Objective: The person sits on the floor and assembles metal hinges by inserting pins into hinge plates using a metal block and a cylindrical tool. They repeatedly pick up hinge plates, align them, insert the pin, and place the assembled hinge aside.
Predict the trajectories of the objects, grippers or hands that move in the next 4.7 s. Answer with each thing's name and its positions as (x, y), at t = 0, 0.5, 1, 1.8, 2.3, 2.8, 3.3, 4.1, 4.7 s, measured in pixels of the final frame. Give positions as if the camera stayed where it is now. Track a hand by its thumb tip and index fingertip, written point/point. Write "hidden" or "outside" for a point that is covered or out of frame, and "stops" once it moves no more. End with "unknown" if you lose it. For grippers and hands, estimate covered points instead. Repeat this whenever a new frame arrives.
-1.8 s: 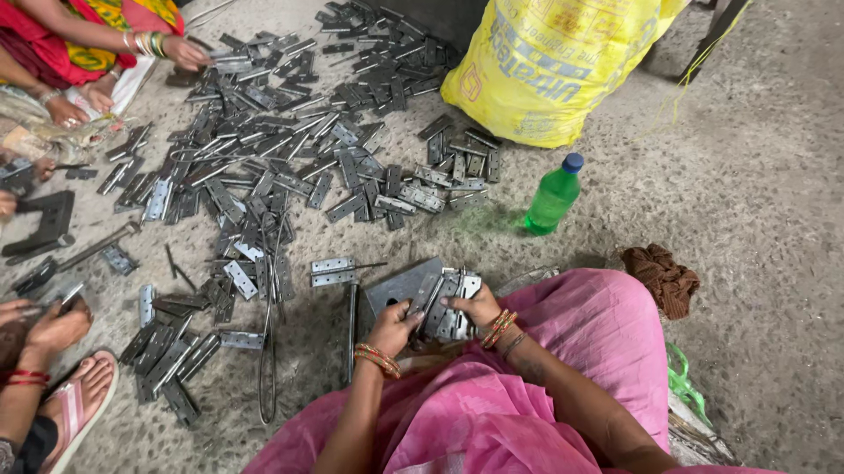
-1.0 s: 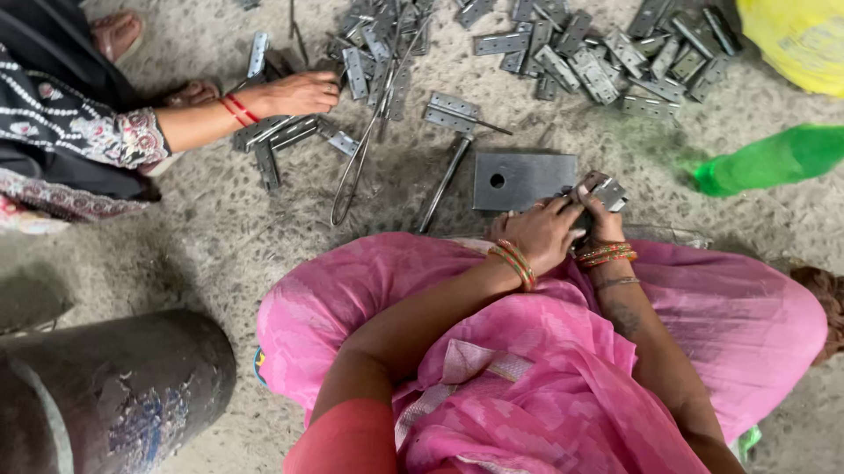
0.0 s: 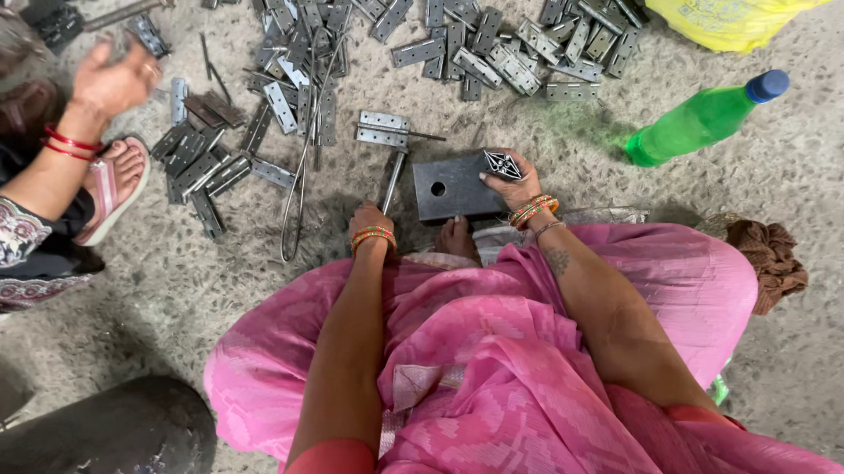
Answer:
bunch of metal hinges: (502, 166) (496, 164) (491, 169) (467, 172) (470, 173) (472, 176) stops
long steel bolt tool: (392, 182) (389, 160) (484, 170) (314, 142) (462, 136) (480, 163) (465, 165) (477, 151) (471, 160)
left hand: (377, 210)/(371, 209) (384, 182)/(373, 188) (449, 206)/(446, 196) (382, 192)/(383, 162) (422, 196)/(425, 182) (433, 201)/(436, 186) (438, 201)/(435, 194) (444, 198)/(441, 183) (444, 200)/(442, 181)
right hand: (472, 170)/(478, 143) (470, 171)/(474, 146) (466, 176)/(470, 151) (451, 185)/(457, 163) (454, 186)/(458, 162) (452, 184)/(458, 165) (456, 187)/(462, 165) stops

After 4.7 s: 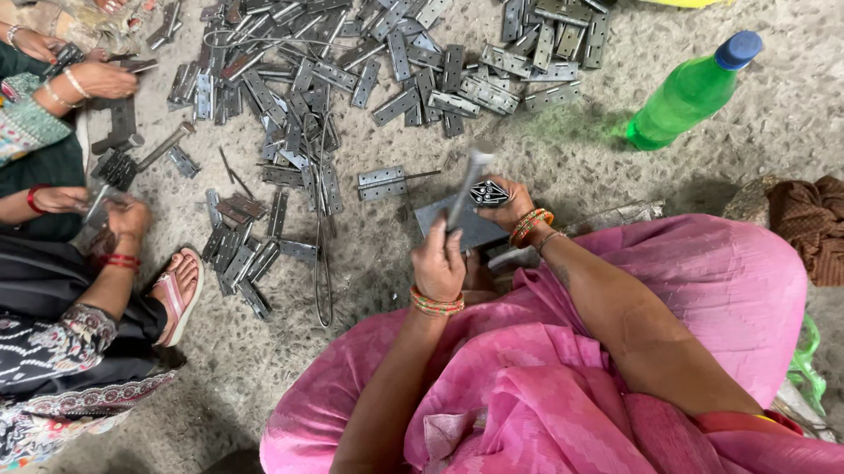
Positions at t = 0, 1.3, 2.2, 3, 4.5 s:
bunch of metal hinges: (489, 192) (511, 175) (536, 152) (468, 195) outside
long steel bolt tool: (464, 194) (471, 181) (400, 241) stops
left hand: (456, 232)/(449, 215) (471, 209)/(463, 206) (477, 177)/(463, 173) (501, 224)/(487, 202) outside
right hand: (475, 210)/(473, 189) (489, 193)/(492, 171) (529, 133)/(523, 136) (485, 208)/(477, 188) (518, 182)/(490, 155)

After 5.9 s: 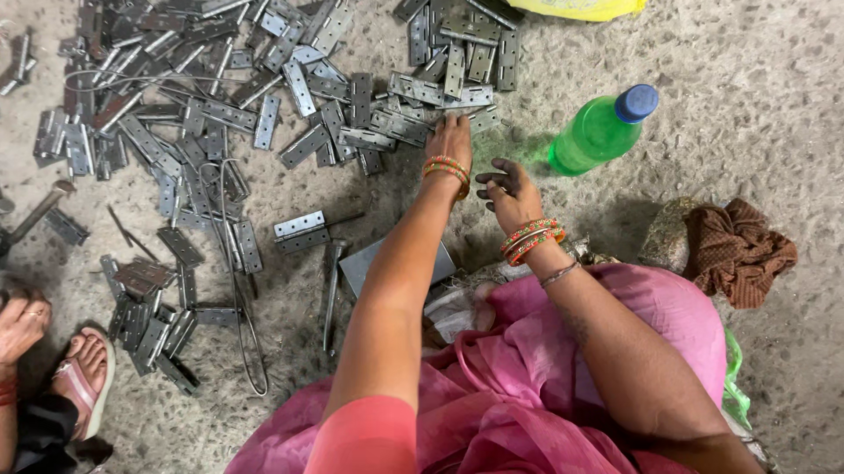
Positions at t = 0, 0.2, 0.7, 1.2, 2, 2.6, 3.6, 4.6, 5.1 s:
long steel bolt tool: (330, 296) (330, 296) (330, 296) (330, 296) (330, 296) (330, 296) (341, 247) (392, 213) (405, 228)
steel hinge: (483, 120) (484, 123) (430, 167) (408, 241) (415, 248) (442, 238) (435, 228) (429, 215) (428, 228)
left hand: (466, 125)/(467, 107) (470, 129)/(470, 107) (440, 176)/(439, 174) (394, 252)/(390, 233) (412, 263)/(407, 245) (434, 263)/(430, 247) (340, 266)/(333, 270) (393, 252)/(385, 256) (402, 259)/(392, 262)
right hand: (485, 176)/(488, 151) (483, 182)/(485, 157) (475, 185)/(478, 163) (462, 202)/(464, 180) (413, 237)/(412, 219) (446, 226)/(443, 218) (441, 223)/(445, 204) (437, 225)/(441, 214) (437, 227)/(447, 215)

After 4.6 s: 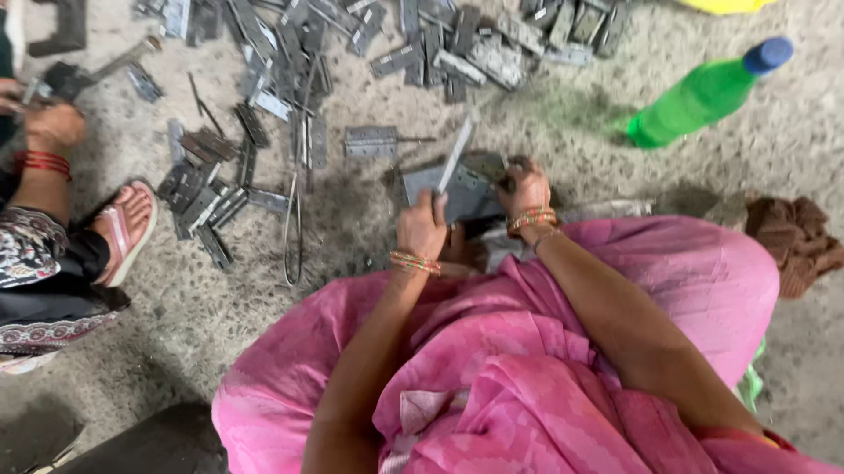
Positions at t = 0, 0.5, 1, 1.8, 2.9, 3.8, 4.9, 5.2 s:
long steel bolt tool: (455, 154) (456, 178) (427, 170) (452, 189) (372, 194) stops
steel hinge: (485, 169) (480, 182) (491, 181) (508, 169) (559, 132) (557, 143) stops
steel hinge with long pin: (371, 141) (371, 141) (371, 141) (371, 141) (371, 141) (389, 124) (422, 212) (423, 213)
left hand: (442, 195)/(432, 198) (443, 208)/(432, 210) (427, 198)/(420, 195) (439, 214)/(427, 218) (368, 161)/(353, 163) (370, 126)/(360, 117) (406, 196)/(396, 176) (409, 195)/(400, 175)
right hand: (488, 182)/(495, 172) (487, 185)/(500, 175) (500, 186)/(519, 173) (500, 188)/(528, 174) (533, 148)/(543, 134) (506, 154)/(510, 140) (476, 223)/(471, 212) (472, 223)/(464, 212)

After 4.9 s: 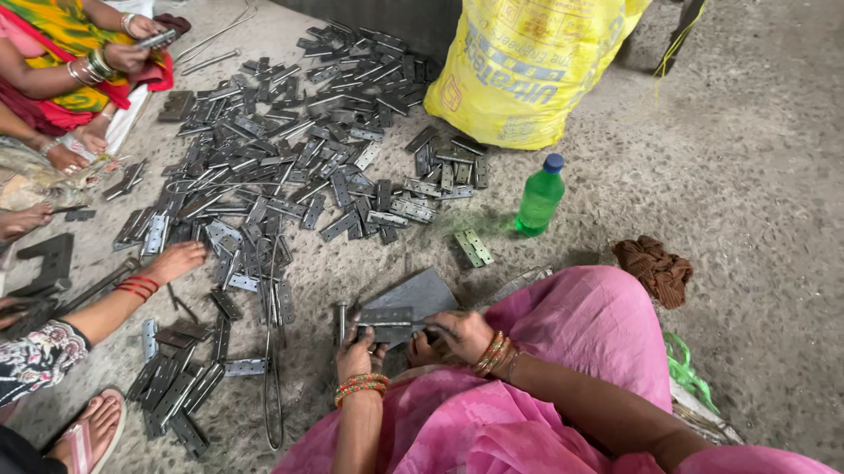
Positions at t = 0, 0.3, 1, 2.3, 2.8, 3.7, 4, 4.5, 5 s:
long steel bolt tool: (340, 327) (340, 327) (340, 327) (343, 327) (342, 325) (422, 274) (421, 261) (405, 259) (412, 259)
steel hinge with long pin: (385, 324) (386, 326) (373, 321) (438, 267) (437, 264) (441, 273) (442, 276) (434, 279) (436, 279)
left hand: (370, 328)/(357, 314) (372, 326)/(360, 312) (360, 329)/(352, 313) (355, 348)/(338, 354) (344, 355)/(336, 359) (420, 311)/(412, 305) (420, 312)/(410, 299) (406, 316)/(398, 303) (412, 316)/(402, 305)
right hand: (435, 327)/(427, 319) (433, 330)/(422, 323) (422, 319)/(419, 305) (426, 268)/(426, 258) (430, 269)/(427, 253) (434, 276)/(428, 263) (436, 280)/(430, 270) stops

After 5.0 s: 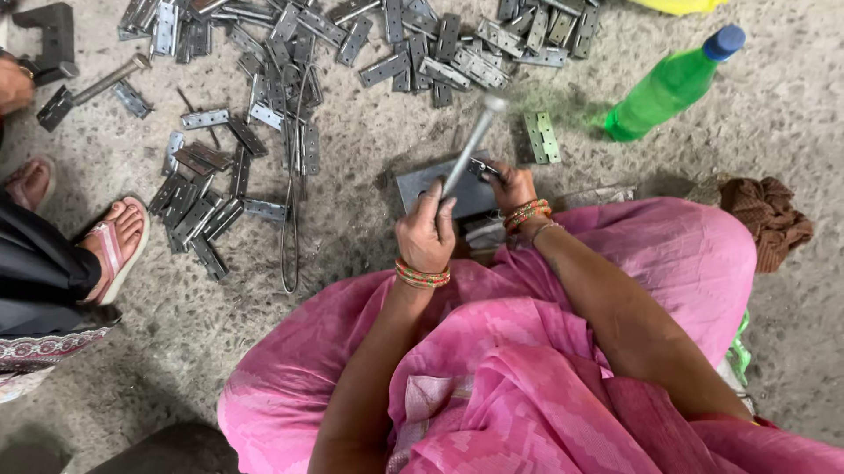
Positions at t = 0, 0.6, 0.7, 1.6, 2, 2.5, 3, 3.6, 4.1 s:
long steel bolt tool: (470, 147) (472, 171) (452, 167) (388, 185) (372, 203) stops
steel hinge with long pin: (485, 170) (493, 172) (482, 168) (543, 140) stops
folded steel hinge: hidden hidden hidden (490, 72) (490, 72) (500, 76) (507, 89) (493, 171) (434, 157)
left hand: (446, 203)/(438, 188) (454, 203)/(448, 190) (442, 199)/(436, 192) (401, 206)/(387, 197) (424, 194)/(415, 184) (432, 193)/(423, 183) (434, 184)/(425, 175) (496, 199)/(480, 182) (464, 169)/(444, 184)
right hand: (481, 169)/(478, 155) (479, 167)/(477, 154) (479, 167)/(478, 153) (556, 121)/(571, 92) (510, 85)/(514, 62) (492, 101)/(520, 69) (518, 87)/(528, 77) (507, 145)/(506, 143) (510, 151)/(506, 148)

